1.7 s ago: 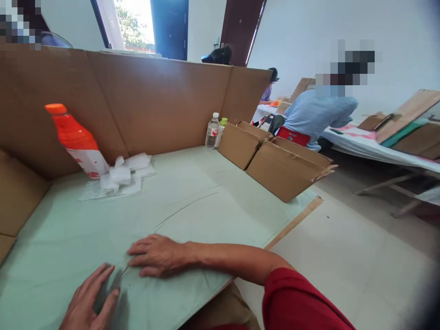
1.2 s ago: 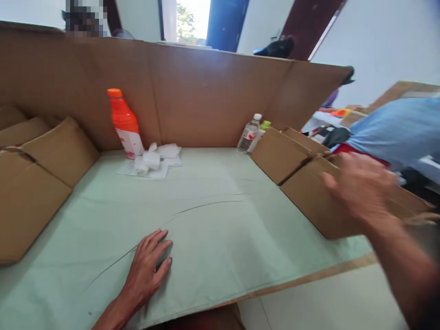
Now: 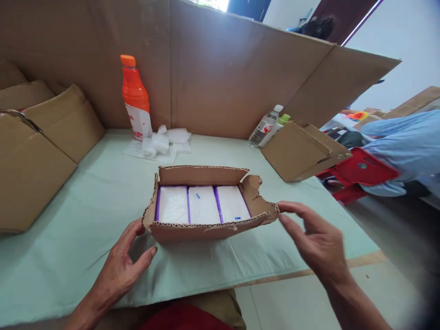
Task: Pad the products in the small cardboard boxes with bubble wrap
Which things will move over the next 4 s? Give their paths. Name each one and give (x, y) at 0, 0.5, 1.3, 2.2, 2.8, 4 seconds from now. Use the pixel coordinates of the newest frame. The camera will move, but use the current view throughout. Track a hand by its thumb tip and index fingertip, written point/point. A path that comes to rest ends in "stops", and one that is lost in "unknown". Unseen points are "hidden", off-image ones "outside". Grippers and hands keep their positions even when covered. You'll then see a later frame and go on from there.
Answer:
cardboard box of tissue packs: (206, 207) (209, 202) (208, 176) (212, 189) (209, 181) (189, 178)
long bubble wrap sheet: (156, 144) (156, 144) (156, 144) (158, 141) (104, 151) (180, 240)
left hand: (152, 243)/(151, 222) (166, 229)/(164, 206) (165, 201)/(166, 183) (166, 140)/(169, 135) (82, 148)/(60, 127) (136, 241)/(133, 243)
right hand: (277, 217)/(272, 208) (229, 227)/(226, 221) (219, 207)/(223, 205) (231, 210)/(229, 211) (228, 202)/(227, 206) (209, 237)/(208, 227)

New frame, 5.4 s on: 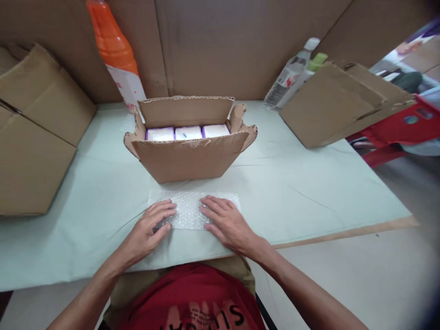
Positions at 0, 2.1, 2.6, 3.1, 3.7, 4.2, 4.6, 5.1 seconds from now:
cardboard box of tissue packs: (187, 147) (187, 147) (187, 147) (187, 147) (191, 148) (156, 166) (82, 135) (80, 101)
long bubble wrap sheet: (191, 210) (190, 126) (193, 129) (193, 131) (191, 128) (150, 158) (74, 122) (70, 82)
left hand: (171, 222)/(181, 213) (146, 133)/(140, 137) (148, 113)/(156, 107) (145, 109)/(155, 105) (167, 162)/(155, 147) (135, 222)/(110, 198) (106, 187)/(71, 166) (119, 152)/(99, 133)
right hand: (205, 223)/(197, 210) (249, 125)/(239, 131) (246, 107)/(242, 115) (250, 109)/(240, 122) (228, 162)/(236, 140) (192, 161)/(195, 141) (128, 155)/(120, 132) (120, 152)/(115, 137)

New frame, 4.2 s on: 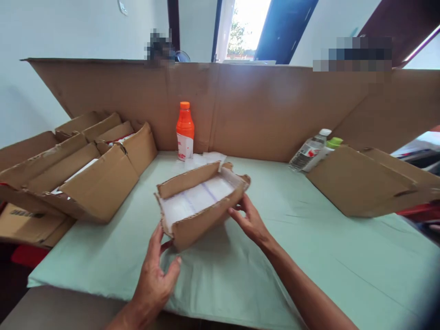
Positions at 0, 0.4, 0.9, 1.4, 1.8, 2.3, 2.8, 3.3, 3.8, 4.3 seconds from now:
cardboard box of tissue packs: (201, 205) (152, 172) (154, 151) (154, 150) (154, 150) (154, 150) (154, 150) (154, 150) (155, 149) hidden
long bubble wrap sheet: (199, 198) (151, 164) (154, 141) (154, 139) (154, 139) (154, 139) (154, 139) (154, 139) (155, 139) hidden
left hand: (175, 252)/(163, 223) (156, 214)/(142, 192) (165, 187)/(157, 171) (166, 188)/(162, 173) (165, 188)/(166, 175) (165, 188)/(167, 178) (165, 188)/(168, 180) stops
right hand: (228, 207)/(230, 191) (172, 191)/(172, 173) (165, 187)/(165, 175) (165, 187)/(164, 175) (166, 191)/(162, 180) (183, 176)/(183, 172) (183, 187)/(183, 182) (180, 176)/(180, 172) (175, 142)/(172, 144) unknown

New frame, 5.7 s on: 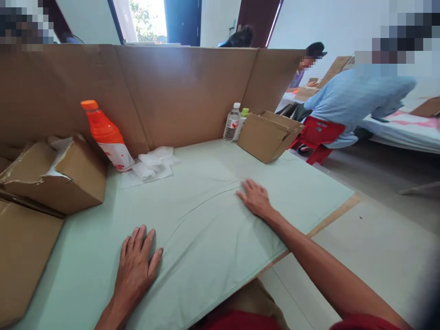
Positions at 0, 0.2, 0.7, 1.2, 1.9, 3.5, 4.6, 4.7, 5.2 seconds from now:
cardboard box with white carton: (267, 137) (267, 137) (267, 137) (267, 137) (260, 152) (170, 211) (141, 216) (143, 215) (162, 182)
left hand: (155, 248)/(152, 232) (155, 249)/(152, 234) (197, 216)/(192, 203) (249, 274)/(256, 261) (250, 273)/(254, 262) (142, 239)/(139, 237) (138, 243)/(133, 241) (136, 242)/(129, 240) (152, 211)/(144, 202)
right hand: (237, 192)/(239, 184) (273, 193)/(276, 188) (246, 182)/(248, 175) (299, 171)/(301, 166) (274, 144)/(270, 146) (201, 190)/(194, 190) (232, 188)/(228, 186) (220, 197)/(215, 183) (194, 193)/(190, 178)

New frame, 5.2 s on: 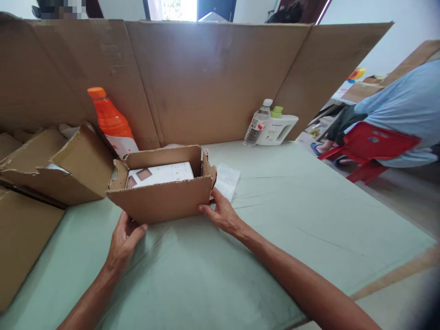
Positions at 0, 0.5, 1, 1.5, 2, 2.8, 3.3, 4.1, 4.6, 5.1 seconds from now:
small bubble wrap sheet: (227, 182) (222, 183) (224, 195) (213, 301) (224, 307) outside (220, 305) outside (186, 292) (202, 161)
left hand: (147, 223)/(141, 208) (149, 216)/(143, 209) (148, 219)/(139, 202) outside/(204, 293) (203, 294)/(204, 260) outside/(202, 289) (203, 284)/(206, 265) (192, 315)/(175, 259) (147, 261)/(150, 228) (158, 234)/(161, 221)
right hand: (199, 208)/(198, 188) (221, 192)/(223, 183) (240, 205)/(235, 204) (223, 308)/(217, 308) outside/(228, 323) (232, 319)/(222, 302) (238, 312)/(227, 293) outside/(207, 270) (220, 259)/(214, 242) (210, 151)/(214, 154)

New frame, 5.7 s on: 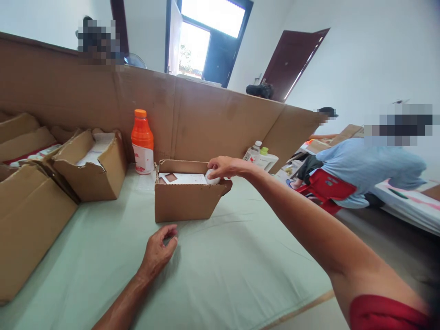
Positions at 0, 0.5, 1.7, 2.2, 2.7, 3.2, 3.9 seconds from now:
cardboard box with white carton: (188, 192) (188, 192) (116, 240) (30, 232) (19, 239) stops
small bubble wrap sheet: (212, 176) (209, 179) (140, 193) (58, 183) (55, 183) hidden hidden
left hand: (175, 237)/(176, 228) (175, 237)/(177, 228) (117, 311)/(71, 295) (72, 289)/(22, 286) (72, 303)/(53, 285) outside/(91, 305) outside/(84, 305)
right hand: (210, 177)/(209, 175) (210, 177)/(207, 179) (159, 218)/(152, 198) (103, 258)/(95, 229) outside/(84, 295) (171, 265)/(169, 241) (174, 284)/(171, 257)

